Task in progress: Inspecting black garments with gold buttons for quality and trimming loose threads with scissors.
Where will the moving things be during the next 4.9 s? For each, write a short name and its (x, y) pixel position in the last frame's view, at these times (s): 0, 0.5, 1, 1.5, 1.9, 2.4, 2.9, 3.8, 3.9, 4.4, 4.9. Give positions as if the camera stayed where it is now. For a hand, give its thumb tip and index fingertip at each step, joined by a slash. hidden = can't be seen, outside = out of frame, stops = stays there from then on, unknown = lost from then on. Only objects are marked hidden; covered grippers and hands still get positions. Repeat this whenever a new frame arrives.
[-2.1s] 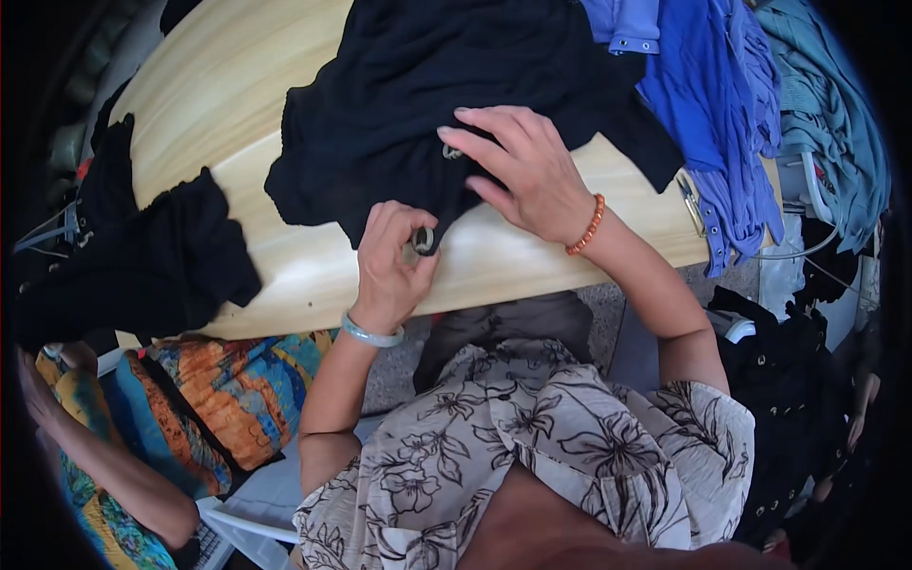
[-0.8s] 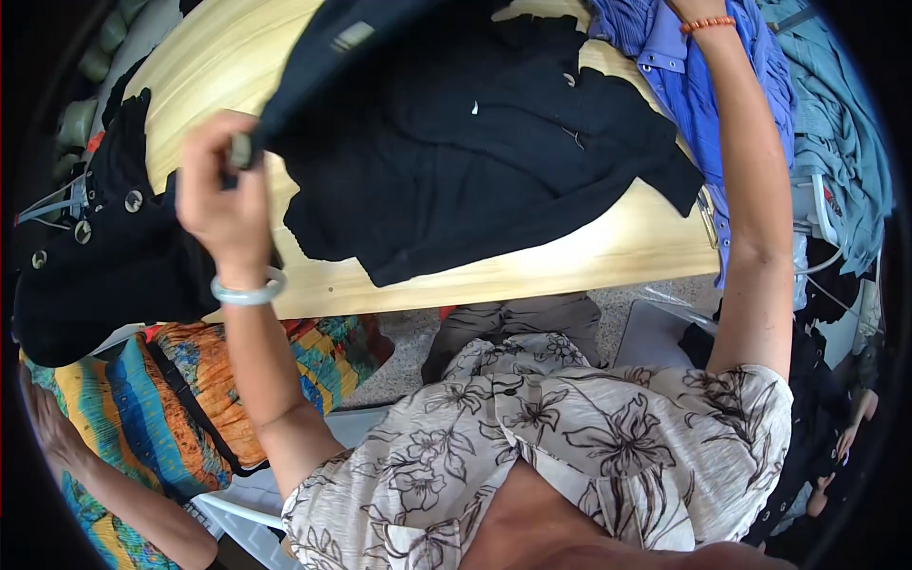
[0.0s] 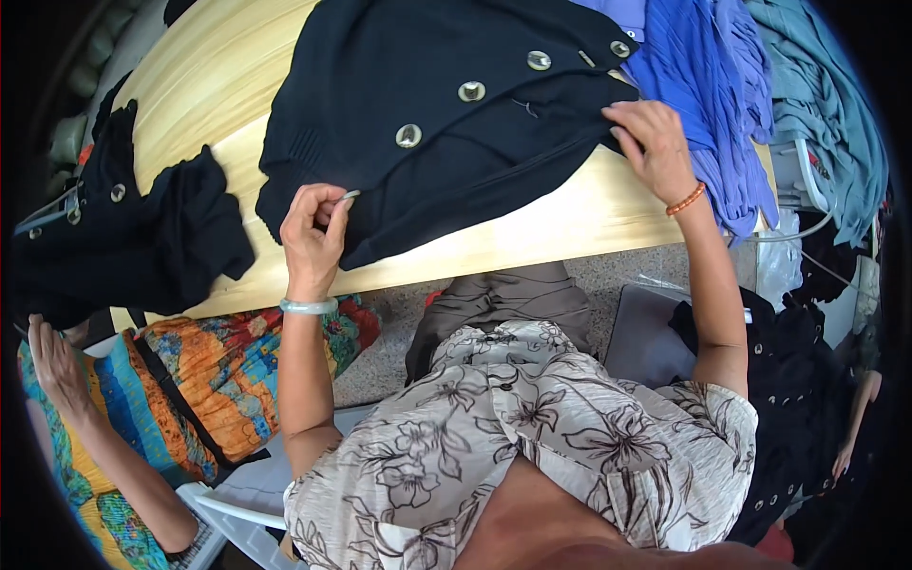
black cardigan with gold buttons: (435, 121) (435, 130) (434, 129) (470, 98) (461, 101) (447, 112) (458, 106) (463, 92) (464, 92) (460, 93) (478, 99)
left hand: (344, 200)/(338, 197) (335, 209)/(332, 206) (383, 266)/(365, 231) (366, 234)/(359, 220) (376, 232)/(366, 222) (373, 226)/(370, 223) (363, 201)/(360, 194) (342, 215)/(351, 200) (341, 212)/(348, 198) (342, 210)/(347, 204) (375, 157)/(382, 134)
right hand: (621, 129)/(613, 111) (596, 157)/(582, 135) (606, 139)/(610, 130) (657, 60)/(669, 66) (405, 240)/(383, 194) (401, 236)/(402, 218) (387, 229)/(379, 204) (390, 220)/(375, 199) (391, 217)/(371, 197) (381, 224)/(384, 216) (444, 194)/(446, 185)

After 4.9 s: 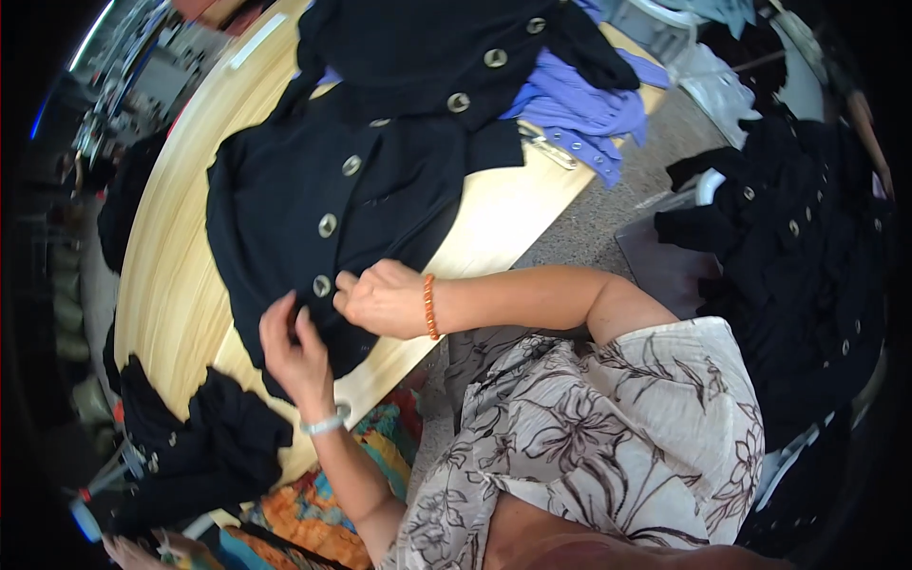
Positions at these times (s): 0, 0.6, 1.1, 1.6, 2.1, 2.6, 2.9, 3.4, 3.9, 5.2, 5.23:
black cardigan with gold buttons: (331, 228) (325, 228) (328, 216) (327, 220) (327, 220) (327, 226) (327, 231) (322, 235) (320, 230) (326, 247) (325, 250)
left hand: (298, 319)/(289, 303) (317, 296)/(315, 291) (308, 305)/(308, 298) (319, 319)/(317, 302) (316, 321)/(317, 306) (332, 326)/(321, 332) (318, 300)/(305, 290) (344, 266)/(340, 258) (369, 294)/(350, 261) (349, 286)/(344, 265) (353, 283)/(347, 263)
right hand: (359, 310)/(357, 302) (352, 306)/(343, 297) (336, 306)/(331, 295) (351, 303)/(343, 292) (349, 302)/(349, 297) (361, 307)/(364, 290) (385, 278)/(382, 270) (375, 280)/(365, 269) (376, 280)/(358, 256) (394, 300)/(386, 293) (393, 300)/(387, 292)

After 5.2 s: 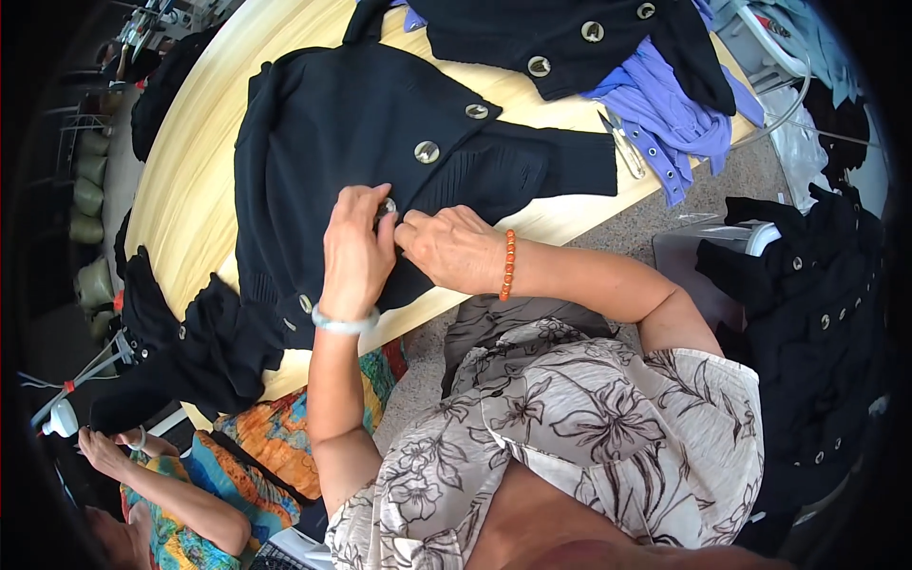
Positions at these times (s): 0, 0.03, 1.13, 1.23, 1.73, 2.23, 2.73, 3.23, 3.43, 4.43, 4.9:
black cardigan with gold buttons: (363, 178) (361, 180) (384, 150) (383, 150) (392, 142) (360, 178) (388, 157) (408, 140) (400, 141) (378, 174) (371, 188)
left hand: (378, 224)/(377, 201) (383, 221)/(382, 200) (386, 245)/(386, 218) (386, 235)/(385, 215) (382, 232)/(391, 219) (375, 240)/(384, 236) (382, 228)/(368, 230) (426, 166)/(418, 155) (418, 169)/(412, 163) (440, 214)/(437, 194) (438, 221)/(450, 201)
right hand: (421, 249)/(415, 239) (420, 249)/(416, 238) (398, 238)/(409, 220) (401, 235)/(412, 219) (426, 230)/(421, 223) (410, 250)/(410, 244) (448, 228)/(458, 219) (469, 212)/(480, 206) (465, 213)/(476, 207) (439, 216)/(444, 208) (485, 215)/(467, 196)

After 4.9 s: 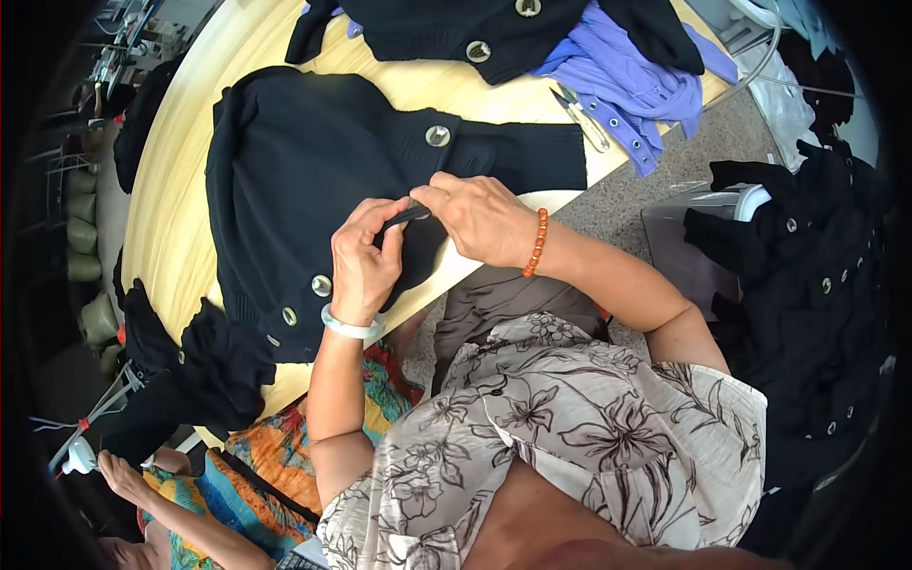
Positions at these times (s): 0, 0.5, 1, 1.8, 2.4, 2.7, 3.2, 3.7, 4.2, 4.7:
black cardigan with gold buttons: (325, 199) (327, 198) (331, 198) (323, 194) (335, 198) (340, 191) (330, 196) (331, 171) (346, 153) (346, 178)
left hand: (396, 224)/(404, 202) (397, 223)/(401, 211) (431, 184)/(426, 162) (437, 176)/(437, 173) (452, 208)/(452, 202) (448, 191)/(446, 173) (441, 178)/(435, 169) (418, 177)/(419, 173) (429, 196)/(430, 171) (429, 186)/(437, 180)
right hand: (443, 211)/(422, 195) (437, 214)/(425, 208) (479, 209)/(474, 197) (462, 195)/(458, 173) (461, 191)/(462, 183) (485, 217)/(467, 186) (463, 220)/(457, 202) (438, 196)/(441, 183) (445, 196)/(451, 182) (466, 196)/(460, 188)

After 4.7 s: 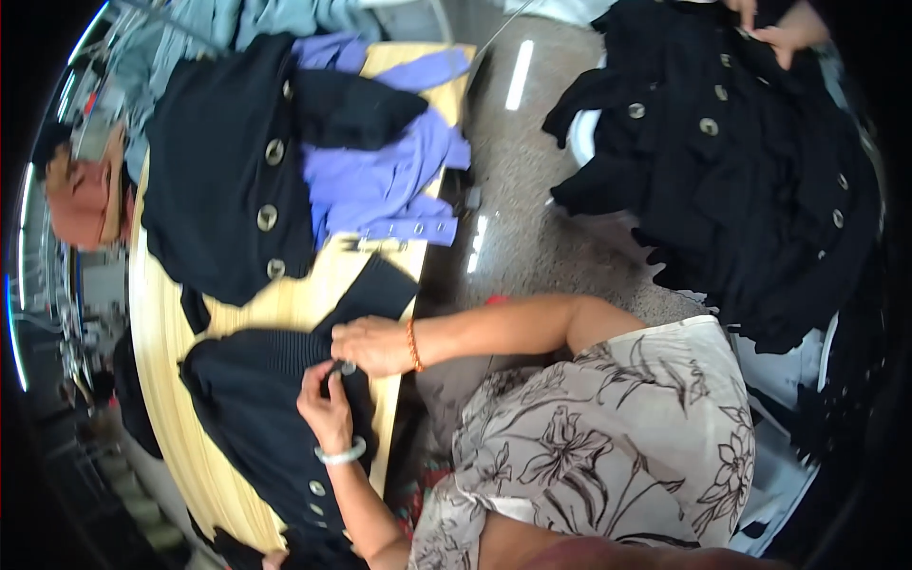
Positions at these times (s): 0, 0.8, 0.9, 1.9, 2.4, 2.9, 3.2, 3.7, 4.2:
black cardigan with gold buttons: (278, 413) (275, 413) (277, 392) (268, 361) (268, 361) hidden hidden hidden hidden
red air blow gun with hose: outside outside outside (725, 200) (789, 137) (783, 112) (781, 105) (782, 109) (670, 150)
left hand: (330, 377)/(331, 370) (340, 376)/(338, 371) (341, 373)/(338, 370) (725, 213)/(711, 173) (722, 34)/(692, 11) (718, 40)/(710, 26) (715, 39)/(708, 24) (697, 37)/(690, 19) (521, 155)/(523, 146)
right hand: (358, 362)/(351, 360) outside outside (697, 233)/(727, 171) (782, 160)/(787, 153) (783, 135)/(790, 136) (781, 131)/(787, 132) (773, 133)/(779, 127) (651, 165)/(656, 141)

